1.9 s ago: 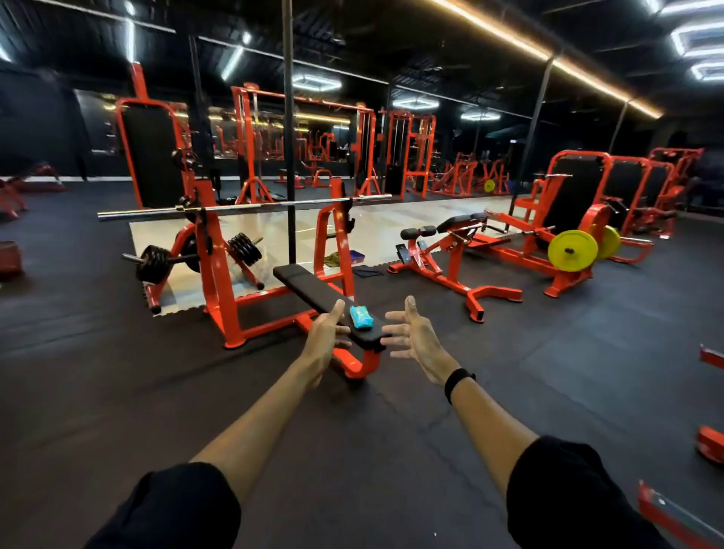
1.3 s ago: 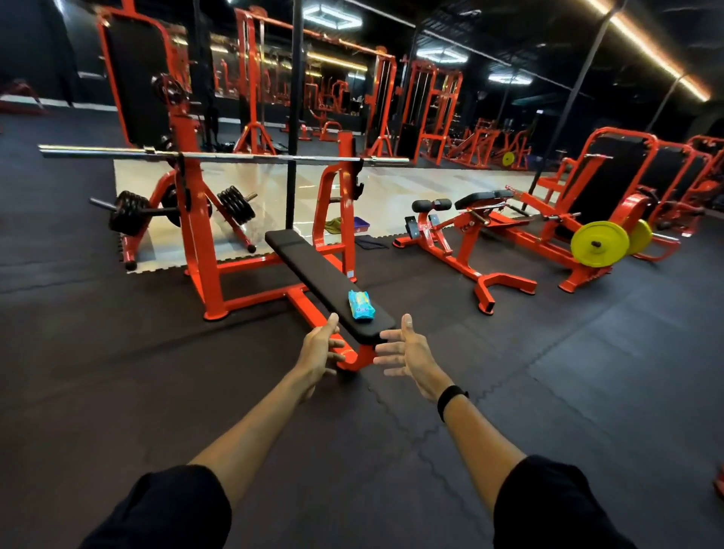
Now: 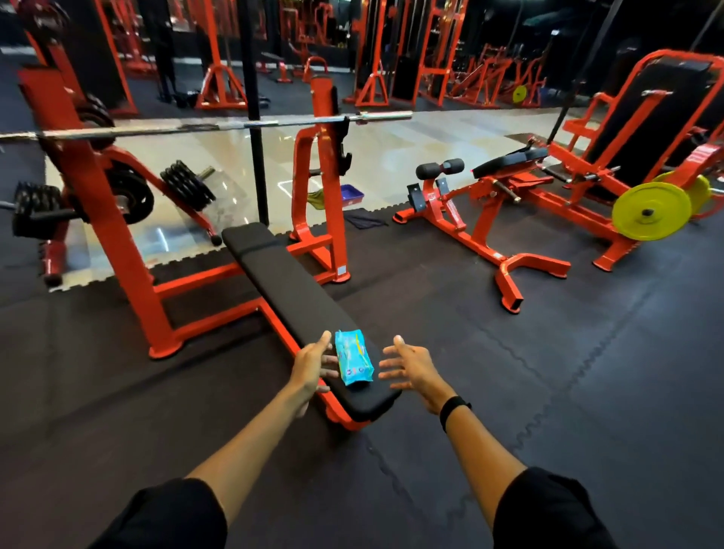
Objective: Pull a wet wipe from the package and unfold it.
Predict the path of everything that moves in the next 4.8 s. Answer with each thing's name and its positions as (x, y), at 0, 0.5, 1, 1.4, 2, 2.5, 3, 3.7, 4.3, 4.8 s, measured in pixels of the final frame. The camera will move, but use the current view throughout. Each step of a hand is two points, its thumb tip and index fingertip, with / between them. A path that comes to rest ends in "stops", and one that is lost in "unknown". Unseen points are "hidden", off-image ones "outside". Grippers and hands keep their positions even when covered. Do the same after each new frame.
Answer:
left hand: (327, 332)/(336, 348) (333, 304)/(339, 315) (345, 334)/(337, 332) (354, 352)/(342, 345) (358, 364)/(355, 362) (344, 350)/(350, 344) (342, 352)/(343, 352) (346, 365)/(345, 358) (348, 360)/(345, 356) (357, 357)/(348, 350)
right hand: (395, 336)/(382, 353) (371, 307)/(367, 322) (364, 329)/(362, 334) (360, 346)/(356, 345) (355, 349)/(354, 351) (359, 361)/(362, 357) (351, 360)/(353, 358) (362, 366)/(363, 359) (352, 358)/(358, 355) (352, 345)/(359, 350)

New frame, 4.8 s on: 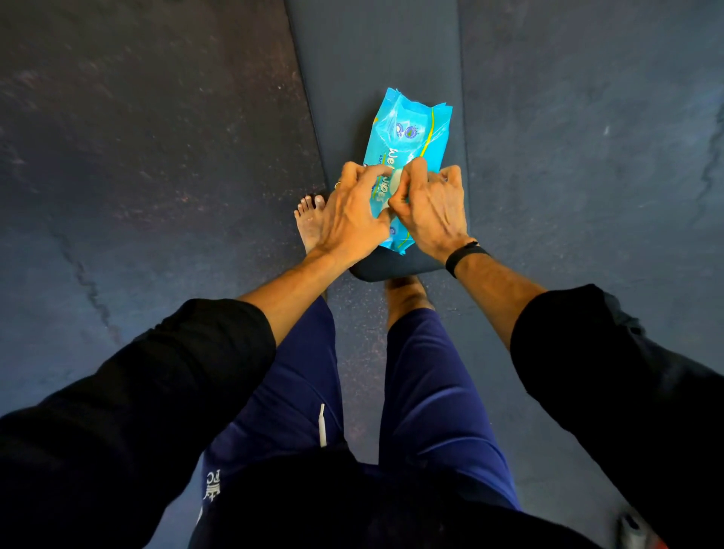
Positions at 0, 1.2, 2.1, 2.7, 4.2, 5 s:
turquoise wet wipe package: (404, 168) (406, 172) (399, 202) (399, 202) hidden hidden
white wet wipe: (395, 181) (415, 172) (466, 128) hidden hidden hidden
left hand: (393, 212)/(386, 176) (412, 177)/(403, 172) (446, 68)/(433, 76) unknown
right hand: (399, 179)/(412, 184) (419, 172)/(425, 177) (528, 40)/(512, 66) unknown

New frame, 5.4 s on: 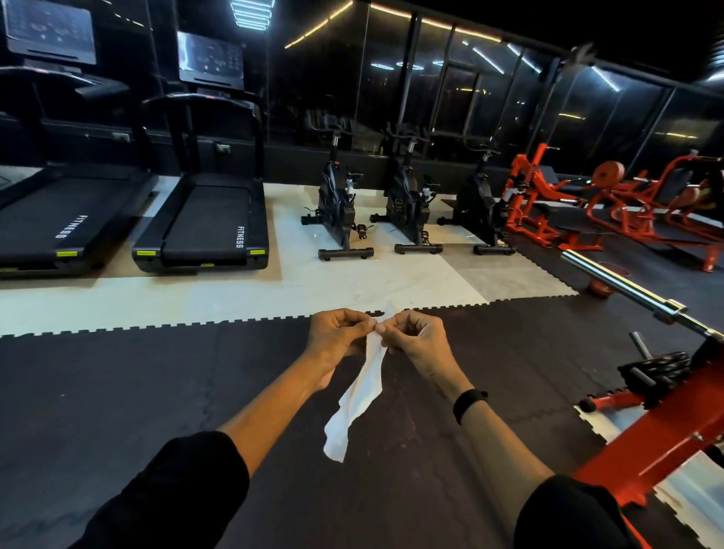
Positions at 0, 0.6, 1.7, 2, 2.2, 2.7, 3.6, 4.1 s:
white wet wipe: (361, 388) (367, 379) (357, 366) (359, 356) (372, 287) (376, 325) (373, 315) (378, 317)
left hand: (373, 325)/(371, 322) (369, 322)/(365, 313) (331, 303)/(345, 326) (339, 327)/(346, 314) (342, 314)/(344, 279) (335, 301)/(336, 291) (345, 280)/(347, 267) (344, 280)/(351, 272)
right hand: (378, 327)/(383, 331) (385, 324)/(387, 330) (374, 325)/(361, 335) (382, 330)/(372, 322) (399, 318)/(386, 299) (416, 301)/(408, 296) (416, 302)/(410, 286) (419, 292)/(418, 289)

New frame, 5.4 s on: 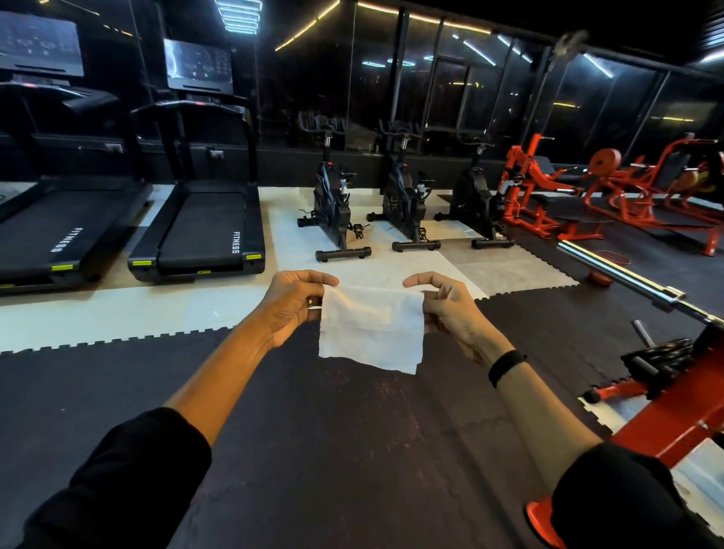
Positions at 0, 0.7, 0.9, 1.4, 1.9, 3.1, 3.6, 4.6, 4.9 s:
white wet wipe: (372, 327) (371, 327) (372, 326) (362, 334) (276, 362) (142, 338) (189, 317) (245, 311) (258, 313)
left hand: (326, 294)/(337, 288) (324, 294)/(336, 289) (323, 294)/(337, 291) (328, 311)/(325, 297) (242, 330)/(233, 320) (140, 306)/(130, 288) (172, 291)/(165, 287) (136, 297)/(146, 300) (126, 299)/(135, 300)
right hand: (412, 305)/(403, 291) (407, 301)/(402, 298) (407, 304)/(403, 298) (405, 306)/(390, 295) (299, 315)/(299, 318) (125, 336)/(142, 308) (198, 279)/(190, 299) (288, 276)/(279, 292) (298, 282)/(286, 294)

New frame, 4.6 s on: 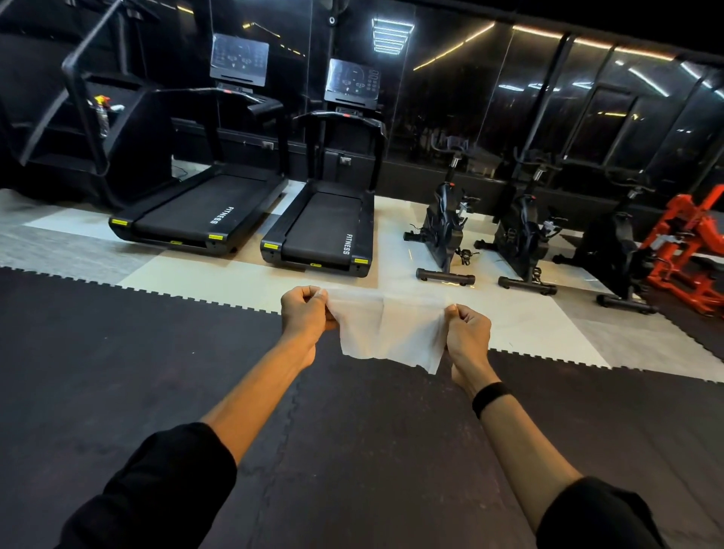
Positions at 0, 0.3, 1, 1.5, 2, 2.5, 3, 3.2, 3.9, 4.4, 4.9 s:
white wet wipe: (407, 332) (414, 336) (410, 337) (409, 333) (405, 333) (407, 339) (423, 355) (457, 392) outside outside hidden
white wet wipe: (356, 324) (357, 326) (361, 326) (355, 317) (351, 315) (345, 316) (357, 326) (353, 373) outside outside hidden
left hand: (319, 294)/(327, 299) (311, 294)/(318, 297) (316, 288)/(318, 288) (311, 283)/(314, 284) (306, 281)/(309, 283) (296, 284)/(298, 283) (307, 289)/(311, 290) (321, 296)/(324, 297) outside outside unknown
right hand: (452, 307)/(445, 323) (459, 315)/(449, 326) (421, 303)/(427, 313) (444, 301)/(436, 318) (434, 315)/(437, 330) (443, 319)/(437, 334) (465, 349)/(459, 353) (494, 365)/(488, 376) outside outside unknown

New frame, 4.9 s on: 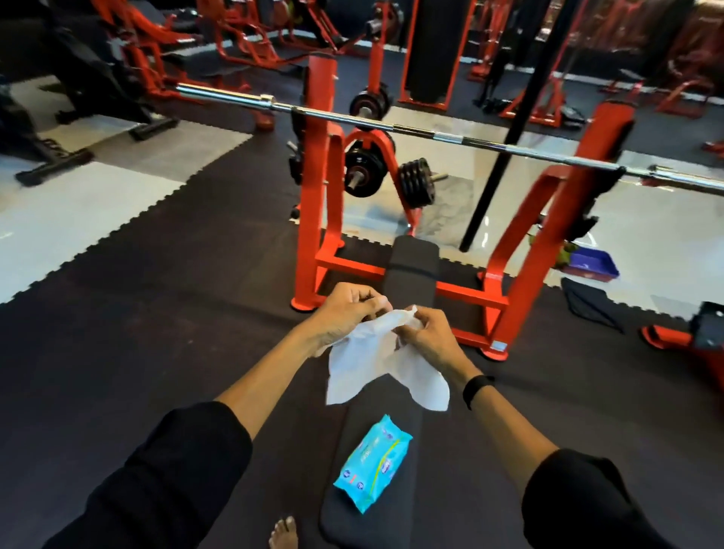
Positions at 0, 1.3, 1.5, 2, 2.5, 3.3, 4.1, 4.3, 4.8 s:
white wet wipe: (419, 374) (471, 358) (455, 366) (422, 467) (402, 464) (405, 450) (414, 484) (413, 485) (410, 462)
white wet wipe: (356, 360) (428, 324) hidden hidden hidden hidden hidden hidden hidden
left hand: (383, 303)/(388, 312) (446, 297)/(445, 302) (448, 317)/(450, 324) (383, 442)/(390, 422) (375, 459)/(383, 442) (372, 456)/(372, 455) (370, 461)/(369, 461) (370, 463)/(370, 462) (377, 435)/(374, 415)
right hand: (393, 322)/(392, 330) (445, 308)/(461, 306) (449, 328)/(454, 332) (425, 436)/(422, 436) (416, 454)/(416, 447) (414, 442)/(415, 438) (376, 449)/(404, 439) (374, 448)/(410, 436) (394, 428)/(403, 434)

